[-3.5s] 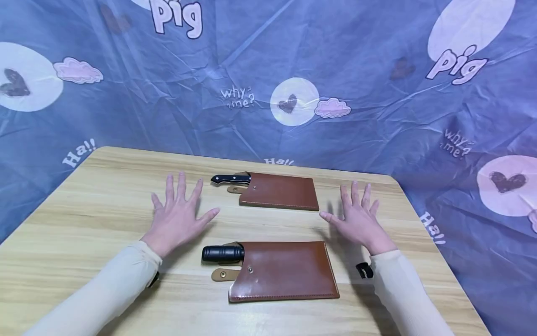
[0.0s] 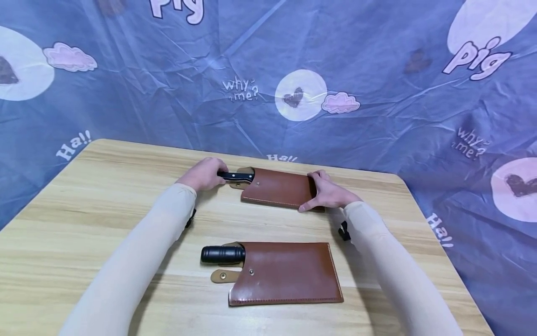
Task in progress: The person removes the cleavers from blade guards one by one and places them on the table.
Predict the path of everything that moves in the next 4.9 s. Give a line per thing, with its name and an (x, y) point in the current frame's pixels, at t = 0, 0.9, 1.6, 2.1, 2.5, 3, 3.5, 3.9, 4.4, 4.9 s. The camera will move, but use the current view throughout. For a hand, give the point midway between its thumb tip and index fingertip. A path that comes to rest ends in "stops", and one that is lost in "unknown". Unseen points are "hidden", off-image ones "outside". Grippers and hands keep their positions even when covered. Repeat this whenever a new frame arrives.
narrow brown leather blade guard: (282, 189) (285, 188) (290, 187) (294, 188) (296, 189) (298, 190) (302, 191) stops
left hand: (230, 178) (226, 177) (226, 174) (224, 175) (224, 174) (223, 176) (221, 175) (219, 174) (214, 175) (210, 173)
right hand: (309, 191) (312, 191) (319, 189) (321, 190) (324, 191) (326, 193) (329, 194) stops

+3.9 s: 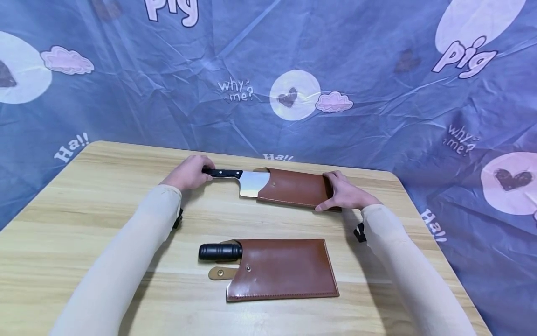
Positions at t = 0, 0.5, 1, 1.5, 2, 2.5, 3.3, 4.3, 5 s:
cleaver with riveted black handle: (243, 177) (239, 178) (235, 177) (235, 176) (232, 178) (231, 178) (228, 177) (216, 175) (209, 178)
narrow brown leather blade guard: (299, 189) (299, 189) (300, 189) (302, 189) (304, 190) (304, 190) (307, 190) (318, 189) (330, 188)
left hand: (216, 174) (211, 174) (207, 172) (205, 171) (200, 172) (198, 173) (194, 173) (178, 173) (170, 176)

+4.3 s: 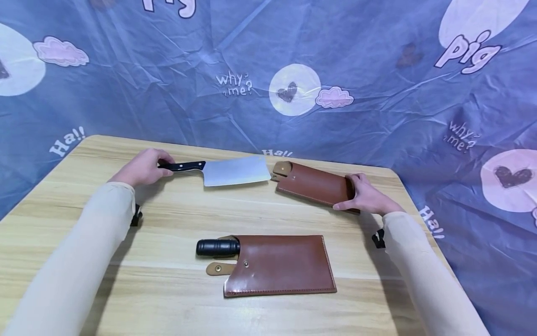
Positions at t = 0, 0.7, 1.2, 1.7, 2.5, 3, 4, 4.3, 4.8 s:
cleaver with riveted black handle: (214, 171) (207, 174) (203, 175) stops
narrow brown leather blade guard: (317, 186) (329, 185) (335, 187) (339, 190) stops
left hand: (175, 168) (168, 172) (163, 172) (160, 172) (161, 172) (154, 164) (215, 228) (220, 241) (219, 254)
right hand: (347, 191) (360, 192) (367, 196) (371, 200) (370, 199) (369, 191) (316, 248) (311, 256) (307, 265)

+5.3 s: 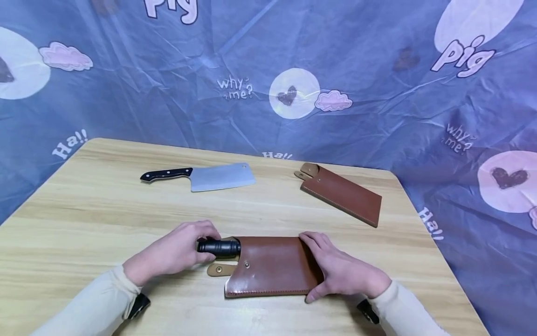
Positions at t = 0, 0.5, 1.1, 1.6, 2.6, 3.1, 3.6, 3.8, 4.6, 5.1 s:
cleaver with ribbed black handle: (222, 247) (222, 247) (223, 248) (225, 243) (227, 239) stops
wide brown leather blade guard: (281, 266) (281, 266) (281, 266) (282, 262) (284, 257) (286, 256) stops
left hand: (220, 254) (221, 255) (222, 255) (222, 249) (222, 244) (219, 240) (218, 238) (215, 238) stops
right hand: (306, 268) (306, 267) (306, 268) (308, 262) (311, 259) (313, 258) (317, 260) stops

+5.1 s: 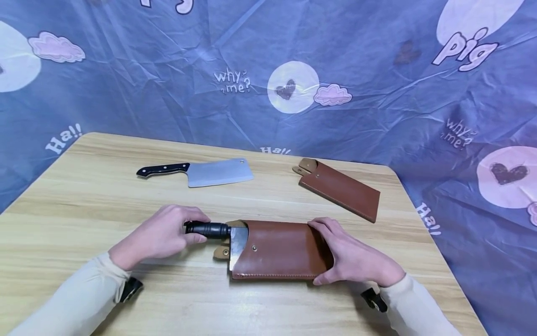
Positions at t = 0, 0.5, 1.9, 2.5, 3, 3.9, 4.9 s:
wide brown leather blade guard: (287, 250) (289, 249) (290, 244) (291, 243) stops
left hand: (211, 234) (213, 235) (208, 226) stops

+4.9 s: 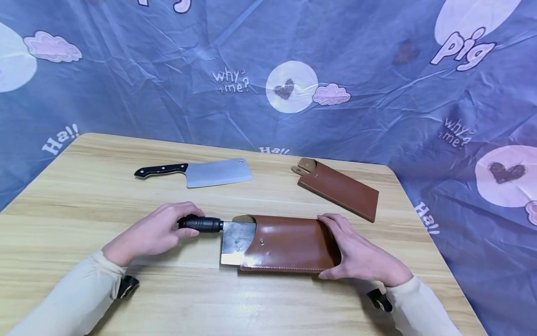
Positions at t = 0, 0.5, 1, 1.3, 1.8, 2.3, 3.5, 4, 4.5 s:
left hand: (204, 227) (204, 226) (202, 225) (201, 224) (201, 225) (198, 226) (196, 223) stops

